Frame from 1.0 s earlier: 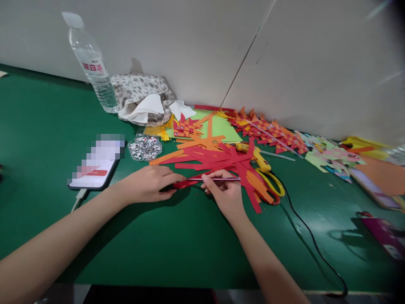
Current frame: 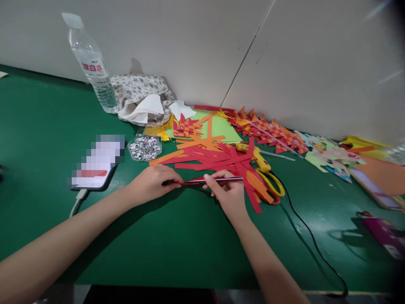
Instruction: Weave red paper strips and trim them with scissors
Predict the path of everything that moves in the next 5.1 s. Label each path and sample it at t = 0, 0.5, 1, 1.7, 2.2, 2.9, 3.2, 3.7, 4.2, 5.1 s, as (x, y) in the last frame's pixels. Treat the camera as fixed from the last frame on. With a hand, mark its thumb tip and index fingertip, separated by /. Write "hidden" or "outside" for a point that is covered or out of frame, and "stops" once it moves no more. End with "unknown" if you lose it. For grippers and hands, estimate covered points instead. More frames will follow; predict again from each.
pink metal tweezers: (216, 180) (211, 181) (208, 182) (227, 179) (221, 179) (235, 177) (221, 178) (227, 177) (211, 181) (230, 177)
left hand: (180, 184)/(182, 186) (178, 186)/(179, 187) (181, 187)/(179, 188) (179, 186)/(178, 189) (178, 188)/(177, 189) (171, 184)/(169, 186) (174, 185)/(173, 187) (176, 185)/(174, 187) (183, 189)/(182, 189) (181, 187)/(180, 188)
right hand: (205, 176)/(211, 182) (204, 176)/(206, 184) (201, 177)/(203, 184) (221, 172)/(224, 182) (214, 174)/(218, 183) (228, 170)/(233, 179) (215, 173)/(218, 182) (222, 171)/(225, 180) (205, 175)/(208, 183) (224, 172)/(227, 180)

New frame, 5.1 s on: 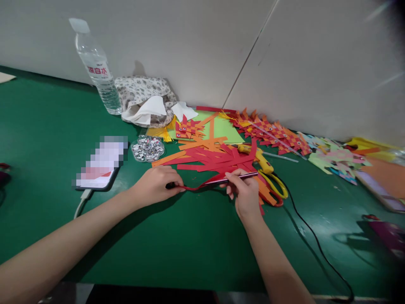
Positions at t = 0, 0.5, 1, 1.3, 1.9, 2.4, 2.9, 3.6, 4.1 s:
pink metal tweezers: (232, 178) (215, 182) (218, 180) (211, 183) (211, 181) (221, 180) (221, 181) (226, 180) (231, 180)
right hand: (226, 173)/(230, 182) (208, 178)/(211, 185) (213, 174)/(216, 183) (204, 177)/(207, 184) (206, 176)/(208, 184) (216, 175)/(219, 183) (215, 175)/(217, 183) (221, 175)/(223, 181) (224, 176)/(225, 182)

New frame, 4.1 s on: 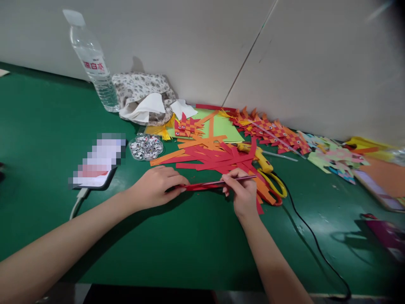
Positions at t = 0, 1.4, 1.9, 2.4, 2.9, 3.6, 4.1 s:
folded red paper strip: (204, 187) (195, 187) stops
pink metal tweezers: (230, 180) (218, 179) (223, 178) (223, 178) (216, 180) (215, 180) (220, 177)
right hand: (223, 175)/(225, 181) (212, 175)/(214, 181) (217, 174)/(219, 180) (217, 173)/(221, 180) (209, 176)/(211, 182) (208, 176)/(210, 182) (213, 173)/(216, 180)

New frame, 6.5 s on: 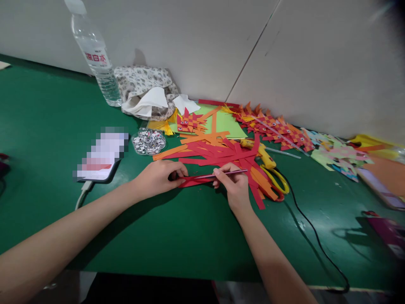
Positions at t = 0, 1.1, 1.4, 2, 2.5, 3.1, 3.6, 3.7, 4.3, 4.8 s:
folded red paper strip: (198, 181) (198, 181) (199, 181) (209, 157) (198, 177) (194, 180) (192, 180) (190, 180) (190, 180) (194, 180)
pink metal tweezers: (223, 174) (220, 174) (224, 173) (220, 181) (226, 168) (219, 174) (212, 169) (210, 169) (213, 170) (220, 169)
left hand: (183, 179)/(185, 178) (183, 180)/(185, 178) (183, 180)/(185, 178) (183, 172)/(181, 174) (178, 182)/(179, 179) stops
right hand: (215, 169)/(218, 176) (213, 169)/(216, 176) (216, 168)/(219, 176) (217, 166)/(221, 179) (225, 161)/(226, 168) (204, 171)/(214, 176) (195, 169)/(206, 172) (193, 171)/(203, 171) (197, 170)/(206, 173) (205, 167)/(214, 171)

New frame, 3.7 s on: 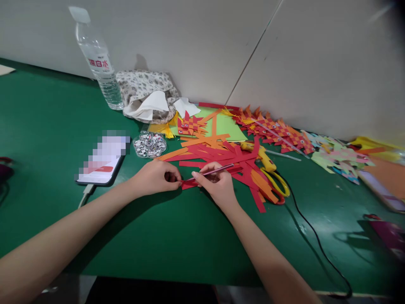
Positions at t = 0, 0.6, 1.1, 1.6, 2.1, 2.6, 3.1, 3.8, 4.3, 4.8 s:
pink metal tweezers: (211, 172) (213, 173) (220, 172) (213, 174) (217, 173) (218, 174) (211, 174) stops
right hand: (194, 174)/(204, 175) (197, 174)/(206, 176) (205, 171)/(215, 174) (194, 176)/(204, 179) (200, 172)/(209, 176) (202, 171)/(212, 177) (194, 174)/(203, 180) stops

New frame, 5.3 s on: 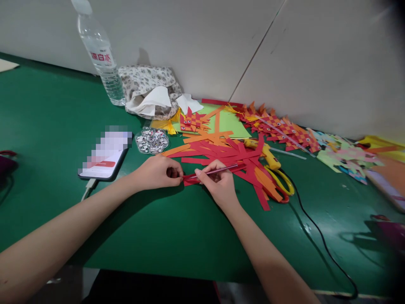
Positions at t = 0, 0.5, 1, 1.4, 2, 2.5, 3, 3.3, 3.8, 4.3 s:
pink metal tweezers: (214, 171) (213, 172) (214, 171) (218, 170) (216, 171) (214, 171) (217, 171) (215, 172) (218, 171) (224, 168)
right hand: (196, 171)/(205, 176) (195, 171)/(205, 177) (197, 170)/(206, 176) (201, 168)/(210, 174) (198, 170)/(208, 176) (197, 171)/(207, 176) (200, 168)/(209, 175) (197, 170)/(207, 176) (200, 168)/(209, 175) (207, 165)/(215, 173)

